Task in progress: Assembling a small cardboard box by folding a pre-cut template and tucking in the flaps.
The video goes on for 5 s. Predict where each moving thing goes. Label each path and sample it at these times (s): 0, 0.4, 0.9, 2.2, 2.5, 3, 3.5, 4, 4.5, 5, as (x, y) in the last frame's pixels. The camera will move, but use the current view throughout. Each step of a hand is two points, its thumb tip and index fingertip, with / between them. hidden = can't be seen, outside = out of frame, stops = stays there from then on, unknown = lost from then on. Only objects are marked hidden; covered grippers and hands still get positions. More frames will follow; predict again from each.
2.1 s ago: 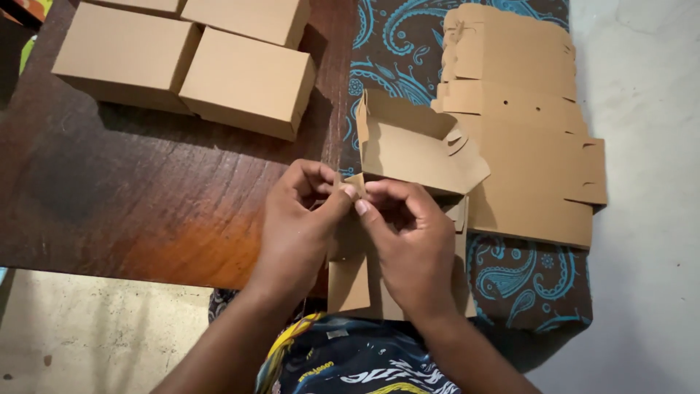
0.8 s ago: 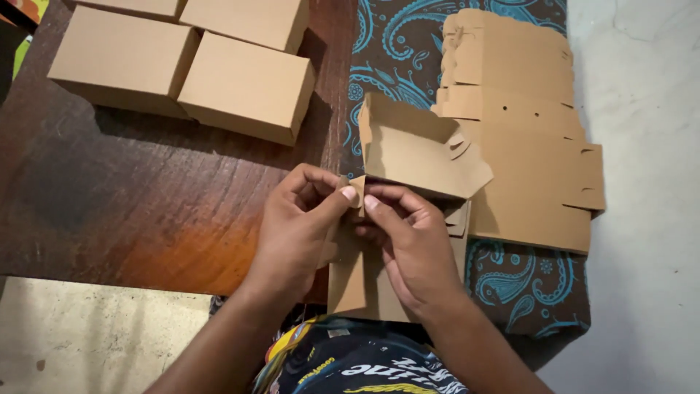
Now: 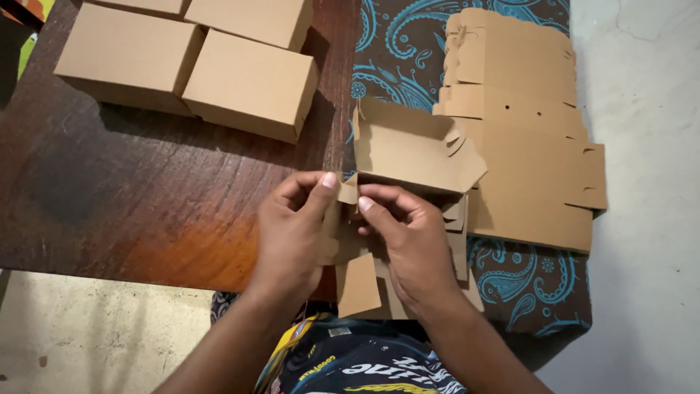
small brown cardboard box with scalloped lid: (407, 201) (403, 203) (400, 204) (401, 201) (398, 203) (403, 207) (397, 201) (393, 200) stops
left hand: (333, 171)/(334, 173) (333, 177)/(332, 178) (336, 190)/(332, 181) (338, 183)/(336, 180) (348, 199)/(334, 185) (370, 220)/(372, 217) (450, 338)/(460, 312) (449, 294)/(454, 257) (440, 271)/(443, 266) (440, 267)/(445, 266)
right hand: (358, 203)/(357, 186) (355, 208)/(352, 194) (346, 211)/(348, 197) (354, 198)/(354, 185) (345, 210)/(349, 186) (534, 234)/(535, 217) (445, 260)/(451, 237) (457, 249)/(459, 226) (449, 256)/(452, 236) (455, 253)/(450, 248)

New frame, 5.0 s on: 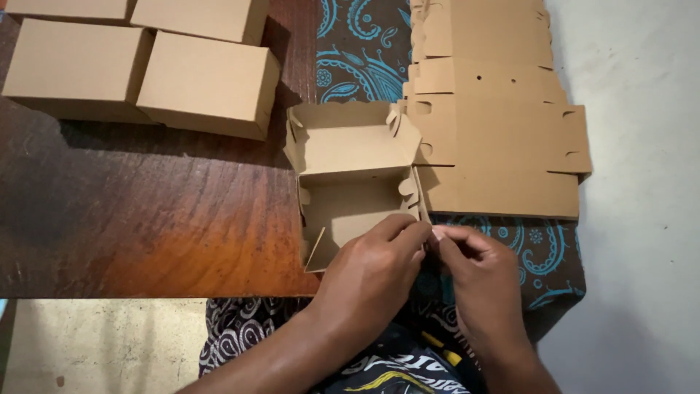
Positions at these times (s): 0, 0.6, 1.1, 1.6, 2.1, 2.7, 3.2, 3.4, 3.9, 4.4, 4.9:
small brown cardboard box with scalloped lid: (358, 186) (359, 181) (359, 179) (357, 180) (350, 173) (356, 172) stops
left hand: (415, 249)/(420, 247) (411, 252)/(416, 246) (414, 259)/(416, 253) (417, 245)/(417, 247) (310, 222)/(275, 191) (298, 221)/(302, 240) (299, 221)/(302, 229) (304, 224)/(305, 237) (302, 218)/(296, 232) (305, 223)/(293, 231) (304, 224)/(299, 226)
right hand: (434, 233)/(429, 228) (420, 241)/(428, 208) (427, 235)/(431, 222) (431, 235)/(433, 229) (393, 236)/(396, 231) (303, 251)/(301, 223) (301, 250)/(305, 228) (302, 249)/(306, 225) (303, 248)/(297, 220) (304, 252)/(303, 217) (321, 241)/(310, 207)

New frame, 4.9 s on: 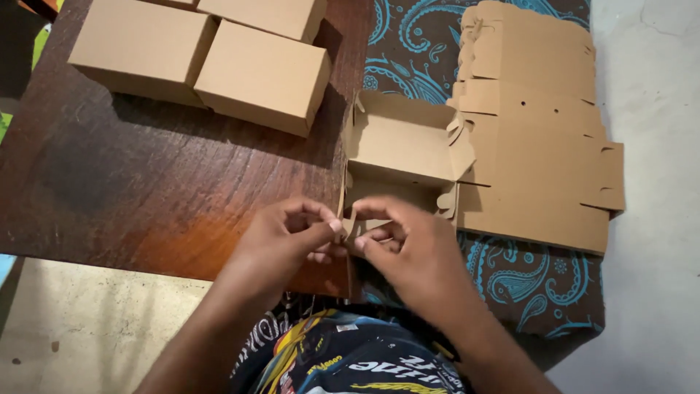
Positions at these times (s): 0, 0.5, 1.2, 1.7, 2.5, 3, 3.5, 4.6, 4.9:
small brown cardboard box with scalloped lid: (404, 181) (404, 183) (399, 186) (399, 182) (412, 207) (406, 231) (405, 240) (403, 240) (406, 230)
left hand: (343, 226)/(337, 227) (348, 230)/(340, 234) (346, 233)/(336, 223) (333, 237)/(327, 222) (353, 199)/(359, 161) (352, 289)/(365, 217) (341, 275)/(359, 233) (370, 290)/(361, 242) (377, 245)/(355, 168)
right hand: (357, 245)/(350, 210) (342, 246)/(353, 234) (416, 206)/(403, 194) (482, 149)/(500, 116) (476, 232)/(498, 152) (459, 285)/(455, 256) (454, 301)/(444, 277) (462, 292)/(457, 269) (440, 263)/(462, 201)

